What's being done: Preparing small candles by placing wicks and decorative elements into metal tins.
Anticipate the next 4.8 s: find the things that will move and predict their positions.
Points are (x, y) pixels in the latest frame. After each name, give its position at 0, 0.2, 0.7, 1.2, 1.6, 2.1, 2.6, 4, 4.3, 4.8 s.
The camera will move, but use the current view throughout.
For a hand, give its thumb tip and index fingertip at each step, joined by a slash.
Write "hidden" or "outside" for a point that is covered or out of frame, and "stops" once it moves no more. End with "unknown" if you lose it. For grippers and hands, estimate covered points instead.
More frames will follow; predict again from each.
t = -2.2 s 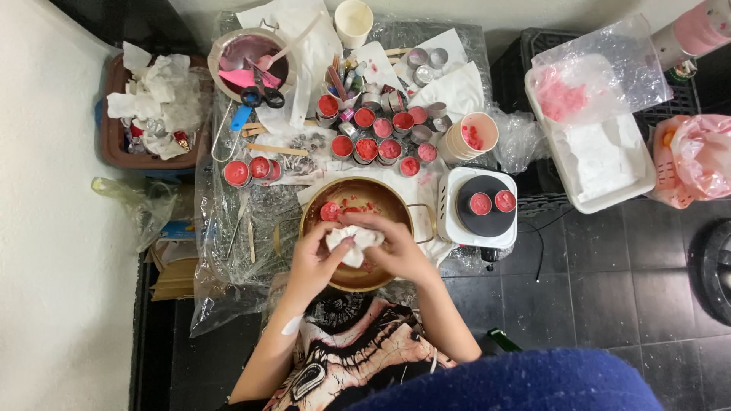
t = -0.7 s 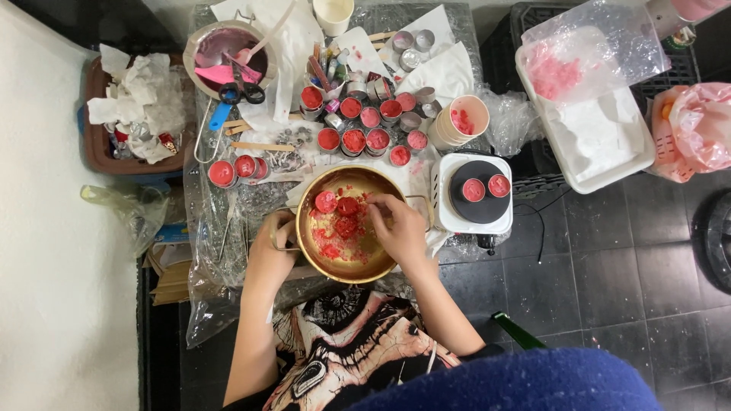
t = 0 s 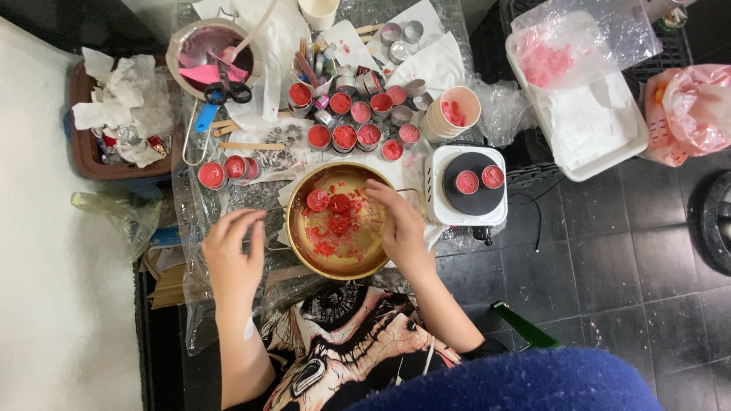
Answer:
pink-handled metal pick: hidden hidden hidden (244, 212) (350, 220) (504, 207) (507, 207) (508, 211) (504, 212) (509, 205)
left hand: (262, 224)/(263, 216) (230, 230)/(225, 219) (254, 231)/(243, 224) (234, 220)/(228, 219) (320, 231)/(314, 225) (350, 230)/(326, 189) (354, 228)/(329, 191) (353, 227)/(327, 195) stops
right hand: (387, 206)/(372, 190) (377, 209)/(373, 185) (362, 214)/(358, 192) (360, 219)/(356, 202) (361, 221)/(351, 214) (531, 215)/(510, 216) (518, 212)/(505, 212) (523, 214)/(510, 216) (517, 213)/(504, 216) (522, 205)/(511, 207)

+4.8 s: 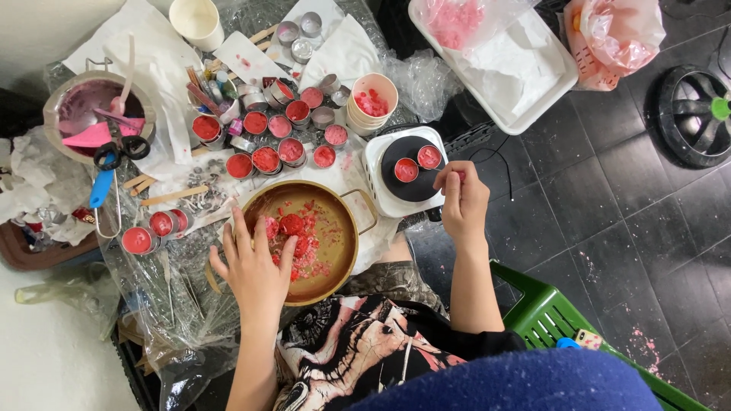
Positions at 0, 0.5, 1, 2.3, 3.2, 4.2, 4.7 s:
right hand: (452, 170)/(443, 174) (460, 177)/(448, 178) (456, 178)/(444, 184) (451, 176)/(440, 182) (456, 177)/(442, 183) (435, 175)/(428, 180) (444, 161)/(435, 166)

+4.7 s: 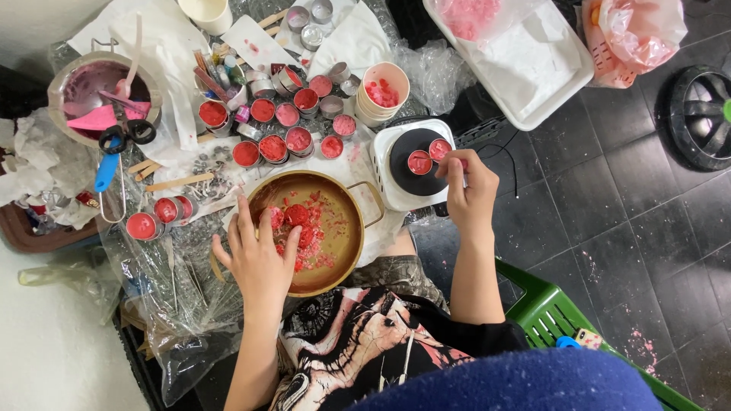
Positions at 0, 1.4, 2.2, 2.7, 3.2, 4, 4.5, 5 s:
pink-handled metal pick: (445, 161) (451, 171) (450, 170) (473, 153) (466, 156) (468, 160) (466, 157) (472, 159)
right hand: (453, 156)/(443, 160) (466, 164)/(453, 173) (466, 162)/(452, 173) (496, 149)/(478, 156) (481, 151)/(465, 158) (487, 156)/(470, 162) (482, 154)/(466, 162) (490, 157)/(472, 163)

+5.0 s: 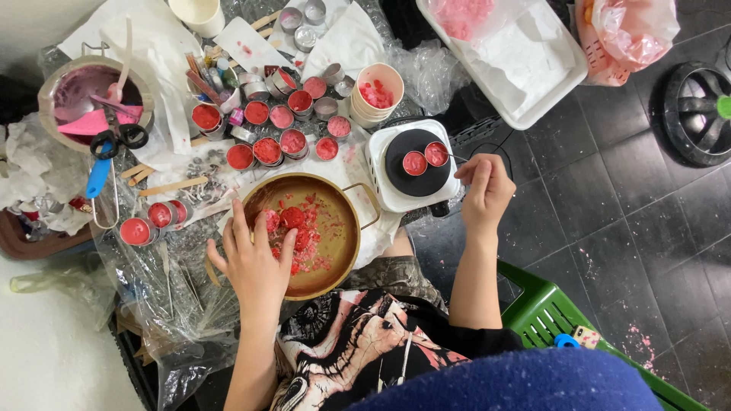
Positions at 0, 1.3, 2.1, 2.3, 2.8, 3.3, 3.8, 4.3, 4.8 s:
pink-handled metal pick: (467, 160) (464, 167) (458, 165) (457, 162) (455, 156) (451, 151) (453, 153) (449, 141) (453, 125)
right hand: (485, 158)/(468, 164) (485, 163)/(466, 171) (481, 162)/(461, 170) (475, 160)/(457, 167) (470, 148)/(454, 155) (464, 144)/(450, 152) (466, 148)/(452, 159) (452, 133)/(446, 139) (460, 111)/(456, 116)

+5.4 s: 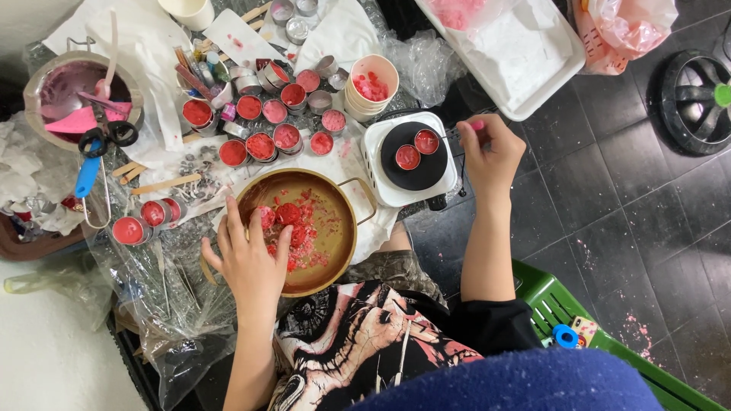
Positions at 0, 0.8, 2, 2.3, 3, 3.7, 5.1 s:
pink-handled metal pick: (457, 129) (441, 127) (453, 130) (450, 130) (447, 136) (452, 139) (454, 142)
right hand: (463, 120)/(469, 124) (442, 115)/(444, 117) (465, 117)/(460, 126) (460, 118)/(454, 126) (454, 125)/(450, 132) (461, 129)/(453, 136) (465, 134)/(454, 140)

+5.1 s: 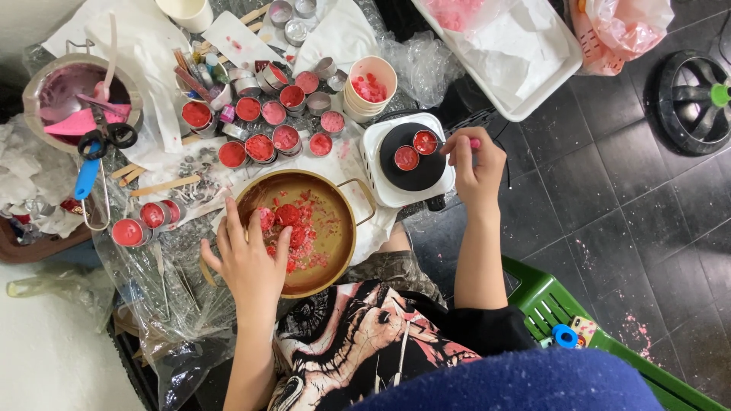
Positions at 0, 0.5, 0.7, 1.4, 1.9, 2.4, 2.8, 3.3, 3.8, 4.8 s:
pink-handled metal pick: (451, 143) (454, 142) (452, 143) (438, 157) (437, 161) (436, 159) (433, 161) (432, 161) (435, 159) (452, 150)
right hand: (461, 135)/(450, 141) (466, 135)/(455, 139) (462, 137)/(453, 141) (450, 150)/(441, 154) (448, 152)/(439, 158) (446, 150)/(438, 157) (442, 152)/(435, 158) (442, 153)/(434, 158) (444, 151)/(436, 157) (464, 140)/(455, 144)

